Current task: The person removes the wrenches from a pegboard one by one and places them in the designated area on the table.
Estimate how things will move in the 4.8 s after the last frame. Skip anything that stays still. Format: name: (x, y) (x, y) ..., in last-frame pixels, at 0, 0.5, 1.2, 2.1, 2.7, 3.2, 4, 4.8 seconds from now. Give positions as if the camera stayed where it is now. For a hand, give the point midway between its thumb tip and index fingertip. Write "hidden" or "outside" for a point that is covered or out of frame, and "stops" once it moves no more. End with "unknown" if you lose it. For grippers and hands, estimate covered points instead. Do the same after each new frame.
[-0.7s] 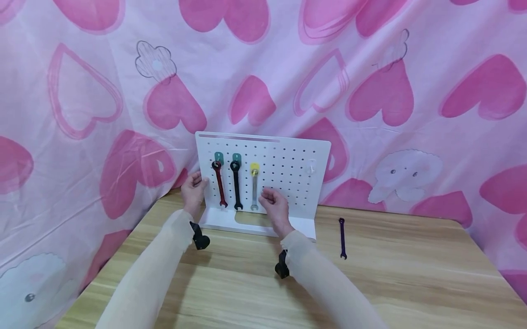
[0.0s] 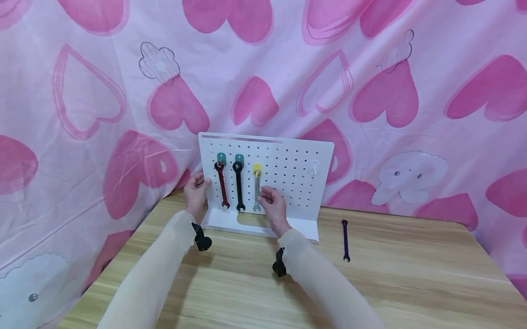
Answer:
silver wrench: (257, 192) (256, 191) (255, 193) (255, 195) (255, 196) (255, 199) (255, 201) (255, 204)
right hand: (260, 193) (257, 193) (254, 194) (253, 198) (254, 200) (254, 202) (254, 204) (254, 207)

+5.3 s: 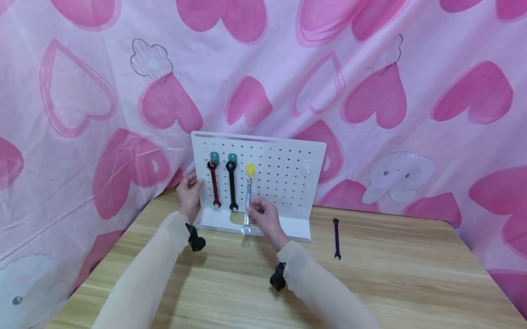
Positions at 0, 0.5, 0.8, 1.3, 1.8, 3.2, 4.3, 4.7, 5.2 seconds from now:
silver wrench: (248, 206) (249, 205) (248, 204) (247, 203) (249, 201) (278, 207) (314, 215) (323, 218) (336, 222)
right hand: (248, 207) (248, 208) (248, 207) (247, 205) (250, 202) (279, 209) (315, 218) (324, 220) (339, 223)

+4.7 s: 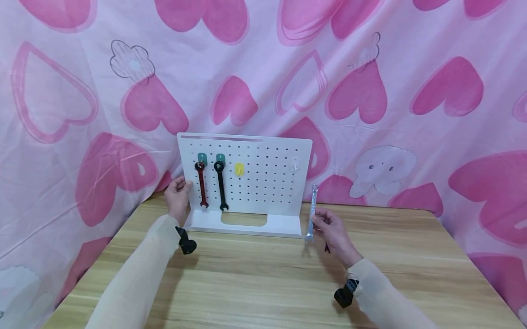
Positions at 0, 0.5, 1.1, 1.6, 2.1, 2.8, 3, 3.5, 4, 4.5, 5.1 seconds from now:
silver wrench: (312, 214) (325, 217) (338, 218) (345, 220) (348, 224) (348, 227) (348, 229) (348, 231) (347, 232) stops
right hand: (314, 216) (328, 218) (339, 221) (347, 222) (350, 225) (351, 229) (351, 231) (351, 233) (351, 233) stops

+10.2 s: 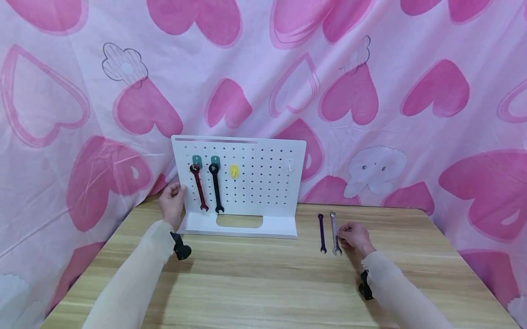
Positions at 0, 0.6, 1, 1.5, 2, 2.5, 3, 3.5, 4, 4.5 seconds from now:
right hand: (342, 236) (325, 220) (307, 216) (287, 211) (265, 208) (251, 206) (244, 202) (237, 199) (229, 198) (224, 196)

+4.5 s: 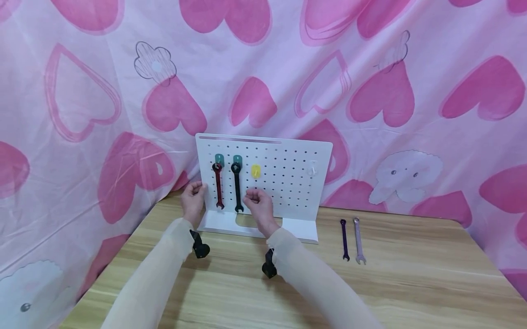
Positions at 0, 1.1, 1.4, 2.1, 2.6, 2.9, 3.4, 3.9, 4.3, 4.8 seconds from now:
black wrench: (237, 187) (237, 187) (237, 188) (236, 191) (236, 193) (235, 193) (235, 194) stops
right hand: (245, 196) (239, 189) (238, 189) (235, 195) (234, 197) stops

